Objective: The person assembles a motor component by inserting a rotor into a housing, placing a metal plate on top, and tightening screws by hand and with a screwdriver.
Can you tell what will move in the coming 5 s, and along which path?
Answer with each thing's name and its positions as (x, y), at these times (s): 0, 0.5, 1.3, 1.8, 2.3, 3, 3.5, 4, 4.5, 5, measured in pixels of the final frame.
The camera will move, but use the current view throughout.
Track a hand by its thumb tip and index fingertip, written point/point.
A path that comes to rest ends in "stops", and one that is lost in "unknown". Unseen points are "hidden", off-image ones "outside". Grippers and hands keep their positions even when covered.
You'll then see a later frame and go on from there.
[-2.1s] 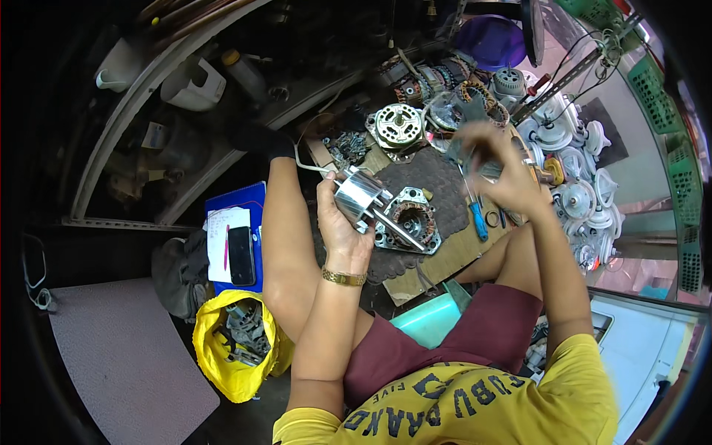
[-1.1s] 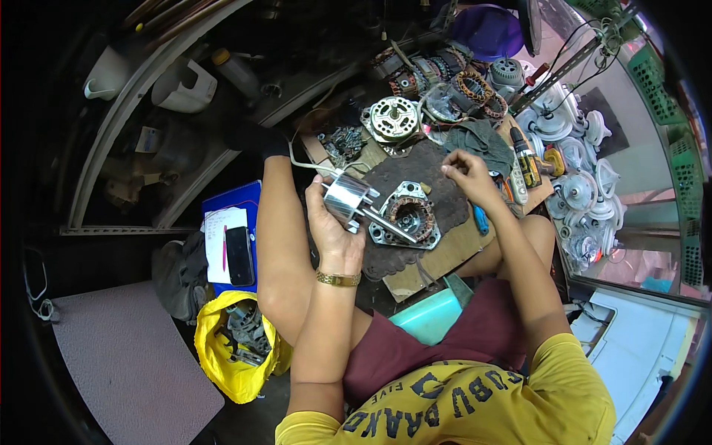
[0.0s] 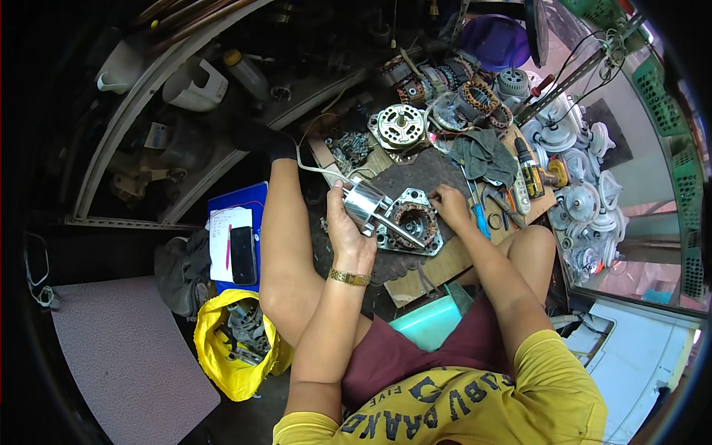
silver motor rotor with shaft: (367, 206) (372, 205) (372, 211) (379, 211) (373, 212) (377, 220) (373, 210) (393, 238) (395, 271) (400, 292)
small tan sandpaper piece: (434, 199) (412, 219) (398, 244) (387, 253) (387, 251) hidden hidden hidden hidden hidden
left hand: (336, 183)/(348, 186) (340, 186)/(351, 188) (345, 186)/(354, 192) (349, 187)/(358, 191) (345, 188)/(356, 191) (343, 189)/(367, 190) (338, 184)/(362, 188) (351, 210)/(375, 214) (364, 245)/(385, 245) (372, 263)/(394, 269)
right hand: (433, 201)/(431, 194) (410, 212)/(418, 209) (395, 238)/(401, 221) (396, 227)/(395, 228) (387, 236)/(402, 228) (383, 244)/(388, 261) (376, 239)/(379, 260) (390, 265)/(386, 287) (400, 295)/(395, 312) (403, 306)/(403, 337)

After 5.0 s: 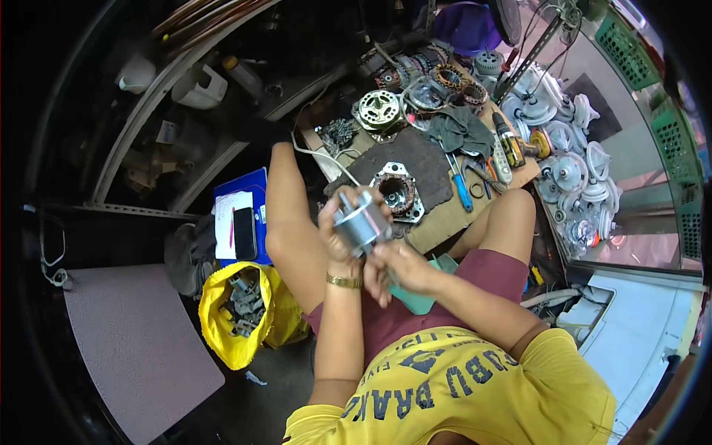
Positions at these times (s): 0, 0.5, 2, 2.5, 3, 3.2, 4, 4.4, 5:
silver motor rotor with shaft: (363, 226) (368, 231) (384, 213) (392, 204) (384, 217) (366, 251) (372, 214) (371, 216) (380, 219)
left hand: (336, 199)/(356, 206) (334, 202)/(359, 208) (360, 194)/(374, 197) (359, 186)/(373, 188) (351, 207)/(367, 208) (332, 220)/(360, 224) (342, 190)/(357, 191) (340, 194)/(353, 196) (351, 195)/(364, 203)
right hand: (372, 246)/(374, 276) (378, 252)/(376, 275) (385, 243)/(382, 259) (386, 234)/(385, 254) (382, 243)/(380, 252) (377, 267)/(372, 281) (384, 229)/(382, 246) (394, 229)/(384, 251) (392, 239)/(399, 247)

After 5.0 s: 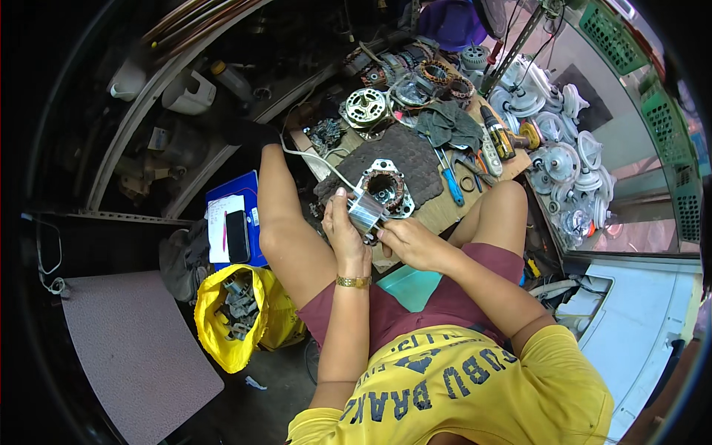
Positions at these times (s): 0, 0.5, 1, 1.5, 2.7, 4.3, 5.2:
silver motor rotor with shaft: (367, 214) (366, 214) (363, 217) (366, 216) (369, 218) (368, 212) (380, 197)
left hand: (337, 190)/(350, 198) (336, 193)/(349, 201) (333, 194)/(348, 200) (338, 196)/(350, 201) (339, 197)/(359, 196) (342, 187)/(358, 188) (347, 180)/(365, 182)
right hand: (380, 233)/(388, 242) (380, 233)/(383, 243) (383, 224)/(379, 250) (379, 234)/(384, 251) (376, 239)/(379, 258) (379, 232)/(380, 252) (380, 228)/(384, 247)

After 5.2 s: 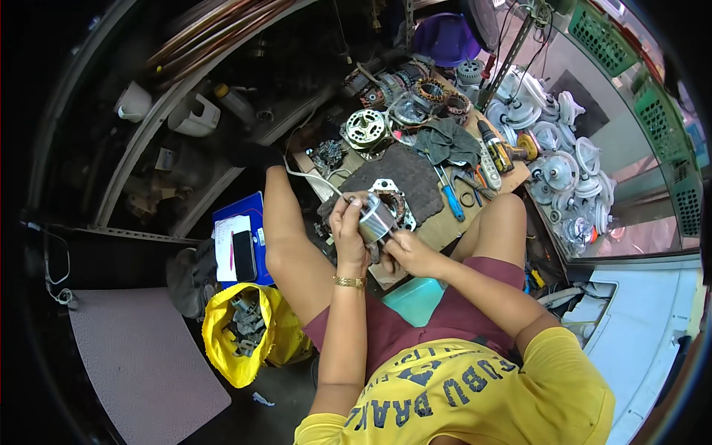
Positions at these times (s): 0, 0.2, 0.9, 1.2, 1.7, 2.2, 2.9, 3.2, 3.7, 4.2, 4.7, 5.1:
silver motor rotor with shaft: (377, 219) (367, 238) (378, 232) (377, 238) (382, 222) (377, 234) (370, 234) (376, 234) (376, 235) (376, 235) (374, 238) (366, 249)
left hand: (346, 204)/(363, 205) (340, 216)/(359, 219) (363, 210)/(374, 213) (359, 209)/(371, 213) (356, 206)/(371, 209) (351, 208)/(372, 213) (342, 215)/(361, 216) (343, 217)/(362, 218) (348, 214)/(365, 214) (352, 215)/(367, 217) (346, 219)/(358, 219) (338, 224)/(358, 227)
right hand: (379, 248)/(384, 267) (379, 256)/(385, 288) (390, 254)/(396, 280) (387, 254)/(393, 281) (387, 247)/(390, 270) (387, 257)/(388, 286) (399, 248)/(383, 275) (387, 262)/(388, 273) (387, 262)/(389, 279) (392, 254)/(383, 273) (382, 257)/(389, 272) (379, 266)/(387, 287)

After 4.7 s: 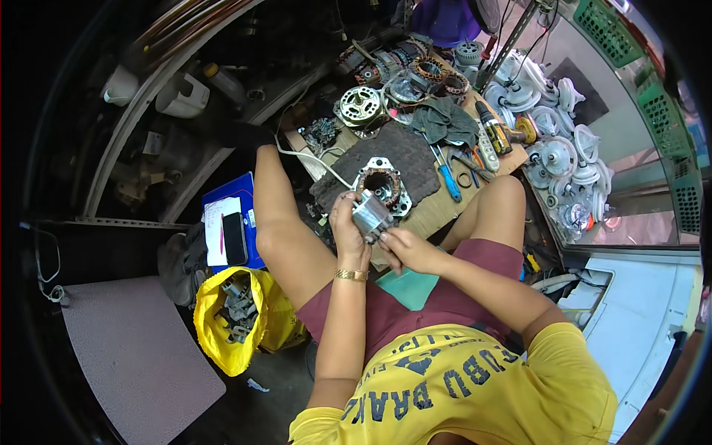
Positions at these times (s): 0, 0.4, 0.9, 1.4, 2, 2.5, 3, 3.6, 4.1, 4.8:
silver motor rotor with shaft: (372, 216) (364, 227) (371, 212) (371, 208) (375, 201) (376, 212) (365, 219) (365, 216) (375, 195) (343, 196)
left hand: (343, 196)/(356, 196) (335, 200)/(356, 203) (344, 195)/(358, 196) (344, 191)/(359, 192) (345, 186)/(360, 188) (350, 191)/(367, 194) (339, 195)/(360, 199) (344, 191)/(363, 194) (356, 178)/(364, 179) (321, 184)/(330, 179)
right hand: (381, 235)/(388, 251) (377, 245)/(386, 267) (380, 236)/(386, 257) (378, 232)/(380, 252) (381, 226)/(384, 246) (385, 233)/(389, 253) (382, 239)/(381, 263) (380, 237)/(380, 258) (382, 219)/(385, 241) (390, 186)/(387, 202)

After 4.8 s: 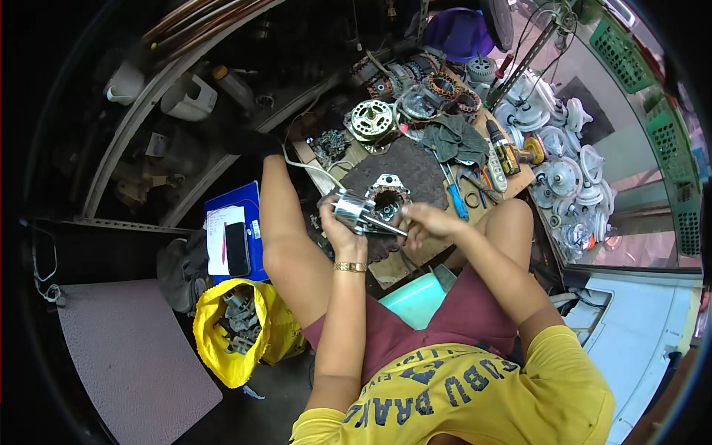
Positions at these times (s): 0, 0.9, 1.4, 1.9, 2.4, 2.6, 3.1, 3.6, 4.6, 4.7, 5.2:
silver motor rotor with shaft: (356, 212) (402, 191) (407, 209) (397, 214) (376, 217) (377, 228) (375, 238) (380, 223) (368, 228) (356, 221) (283, 184)
gray-green cloth rag: (455, 140) (487, 180) (430, 224) (424, 228) (452, 206) (461, 193) stops
left hand: (334, 199)/(343, 194) (376, 181)/(385, 181) (381, 195)/(393, 194) (367, 204)/(379, 200) (338, 203)/(355, 196) (342, 207)/(360, 203) (336, 217)/(357, 212) (357, 226)/(355, 205) (363, 217)/(350, 205) (331, 209)/(333, 199) (259, 186)/(274, 178)
right hand: (405, 205)/(400, 221) (498, 186)/(500, 172) (441, 239)/(440, 229) (438, 248)/(435, 236) (475, 221)/(479, 190) (443, 285)/(430, 232) (426, 293)/(409, 256) (427, 269)/(417, 238) (424, 262)/(414, 241) (414, 230)/(411, 209) (335, 120)/(349, 99)

